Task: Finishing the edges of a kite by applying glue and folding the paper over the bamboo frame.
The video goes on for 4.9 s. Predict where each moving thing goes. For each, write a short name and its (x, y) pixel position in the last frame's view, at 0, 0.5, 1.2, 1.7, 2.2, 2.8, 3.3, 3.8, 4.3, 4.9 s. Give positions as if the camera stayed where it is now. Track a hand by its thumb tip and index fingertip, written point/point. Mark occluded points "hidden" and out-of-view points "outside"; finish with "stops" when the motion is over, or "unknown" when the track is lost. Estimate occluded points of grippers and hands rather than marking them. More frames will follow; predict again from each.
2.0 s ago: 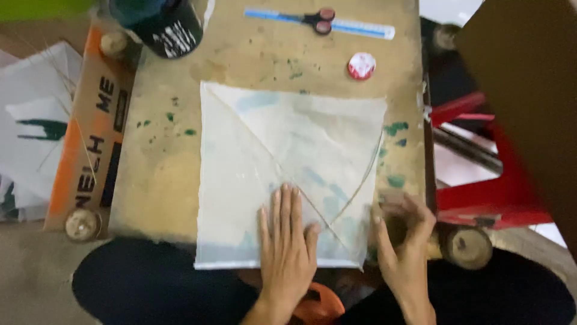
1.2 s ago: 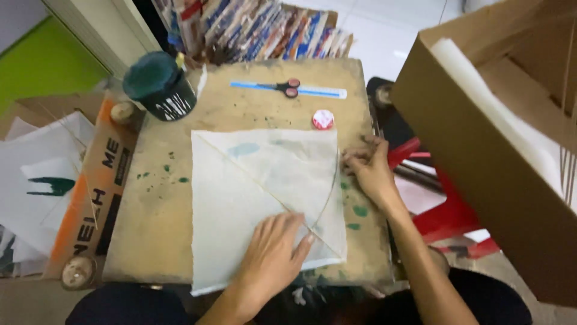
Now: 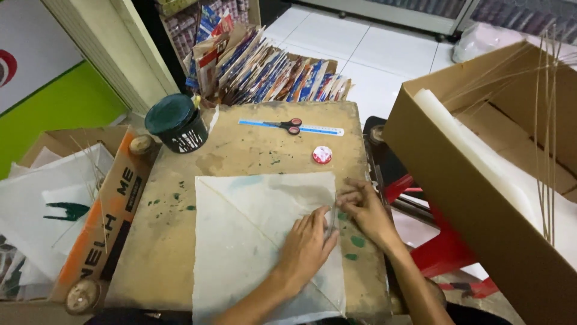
white paper kite with bamboo frame: (269, 244) (271, 246) (269, 248) (268, 252) (274, 248) (275, 248) (279, 246) stops
left hand: (338, 232)/(330, 211) (336, 233)/(332, 214) (329, 181)/(323, 165) (325, 194)/(326, 171) (335, 188)/(337, 168) (333, 182)/(337, 165) (338, 183)/(340, 168) (348, 216)/(347, 193) (351, 223)/(348, 203) (352, 223)/(348, 203)
right hand: (341, 202)/(345, 182) (343, 199)/(343, 186) (335, 196)/(338, 174) (342, 189)/(342, 169) (341, 187)/(347, 168) (345, 186)/(351, 171) (347, 189)/(352, 169) (351, 182)/(354, 166) (350, 181)/(356, 164) (353, 180)/(362, 162)

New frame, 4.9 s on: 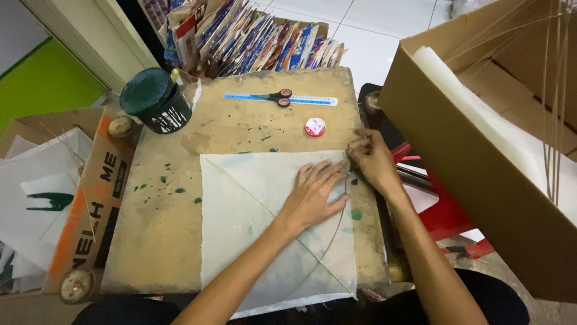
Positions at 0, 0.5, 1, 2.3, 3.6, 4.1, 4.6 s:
white paper kite with bamboo frame: (278, 223) (277, 223) (275, 221) (288, 224) (295, 228) stops
left hand: (349, 198)/(345, 177) (343, 215)/(347, 178) (340, 213)/(346, 178) (364, 203)/(361, 169) (360, 195)/(354, 161) (359, 189)/(354, 159) (358, 181)/(358, 154)
right hand: (349, 152)/(358, 133) (361, 177)/(370, 155) (353, 298)/(371, 298) (385, 291)/(406, 289) (390, 294)/(410, 295) (390, 297)/(409, 296) (384, 295)/(406, 292)

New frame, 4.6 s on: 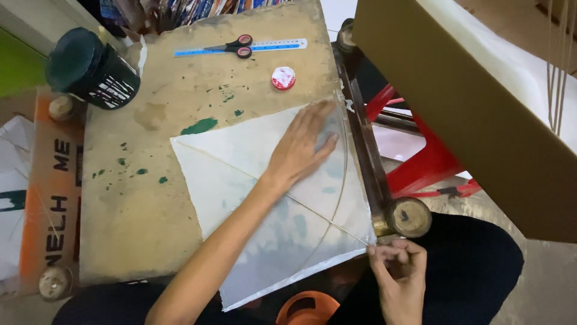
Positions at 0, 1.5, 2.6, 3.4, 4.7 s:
left hand: (335, 136)/(334, 104) (344, 148)/(342, 117) (357, 210)/(346, 169) (279, 96)/(271, 50) (265, 97)/(270, 65)
right hand: (373, 252)/(395, 246) (371, 243)/(389, 243) (383, 254)/(401, 246) (290, 85)/(281, 80) (409, 236)/(387, 233)

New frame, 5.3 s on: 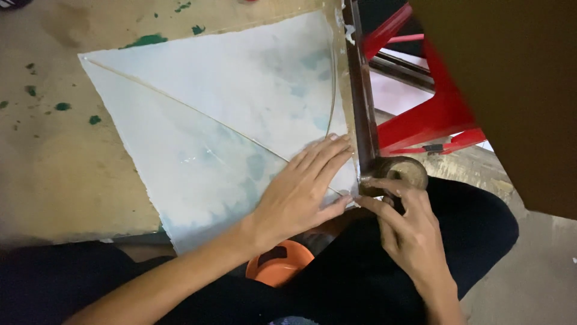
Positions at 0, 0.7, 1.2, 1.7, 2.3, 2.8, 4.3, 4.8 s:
white paper kite with bamboo frame: (230, 131) (230, 130) (232, 133) (231, 134) (233, 137) (239, 146) (236, 140) (238, 138)
left hand: (354, 197)/(353, 150) (350, 197)/(352, 149) (350, 200)/(351, 150) (349, 199)/(352, 149) (351, 200)/(353, 148) (336, 181)/(346, 139) (355, 202)/(351, 131) (353, 201)/(346, 128)
right hand: (380, 208)/(361, 197) (380, 210)/(357, 192) (374, 201)/(356, 191) (381, 192)/(360, 179) (381, 201)/(362, 186) (310, 35)/(284, 17) (390, 195)/(359, 182) (384, 184)/(353, 173)

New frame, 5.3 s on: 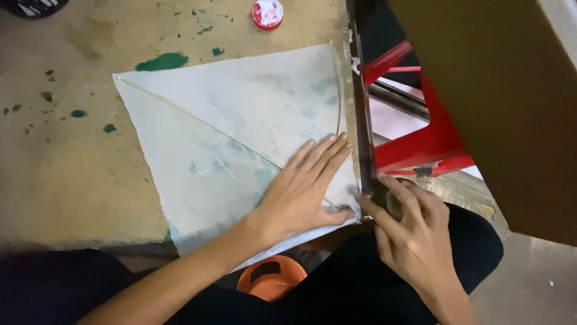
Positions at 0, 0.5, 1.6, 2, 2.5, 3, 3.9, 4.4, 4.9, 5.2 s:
white paper kite with bamboo frame: (245, 150) (248, 150) (248, 154) (249, 154) (249, 164) (251, 158) (261, 156) (260, 174) (259, 151) (256, 156)
small red glue container: (267, 14) (267, 14) (267, 14) (267, 14) (267, 14) (265, 13) (289, 29) (290, 37) (270, 6) (295, 56)
left hand: (355, 215)/(349, 145) (354, 215)/(350, 144) (355, 215)/(350, 141) (356, 216)/(349, 142) (354, 222)/(346, 146) (350, 221)/(346, 145) (302, 48)/outside (305, 59)/outside (286, 19)/outside (312, 67)/(295, 5)
right hand: (383, 212)/(359, 197) (386, 189)/(363, 172) (385, 205)/(358, 208) (380, 200)/(362, 196) (317, 65)/(292, 38) (273, 9)/(282, 26) (320, 36)/(302, 9) (346, 54)/(318, 14) (316, 63)/(309, 14) (327, 56)/(326, 9)

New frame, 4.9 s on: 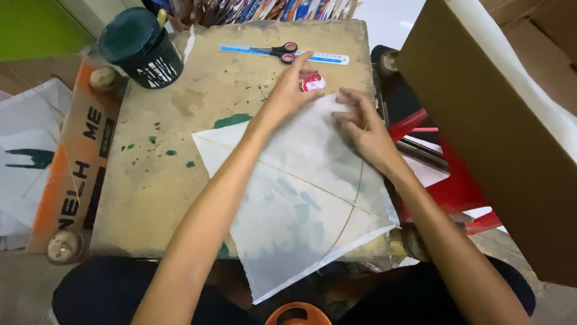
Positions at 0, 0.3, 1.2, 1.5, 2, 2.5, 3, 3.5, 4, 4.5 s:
white paper kite with bamboo frame: (298, 188) (295, 192) (291, 183) (290, 181) (293, 179) (293, 179) (294, 180) (293, 175) (297, 175) (297, 181)
small red glue container: (313, 84) (330, 118) (336, 170) (337, 168) (335, 166) (338, 171) stops
left hand: (325, 93)/(312, 52) (343, 126)/(332, 86) (345, 186)/(353, 143) (343, 183)/(355, 144) (343, 182)/(354, 146) (385, 218)/(386, 180) (342, 213)/(377, 190) (341, 203)/(372, 193) (337, 213)/(368, 201) (332, 218)/(368, 200)
right hand: (347, 123)/(342, 91) (355, 119)/(355, 87) (370, 188)/(351, 172) (361, 184)/(342, 169) (404, 184)/(386, 168) (408, 191)/(386, 180) (398, 229)/(417, 194) (391, 244)/(408, 205) (382, 265)/(406, 233) (388, 262)/(408, 230)

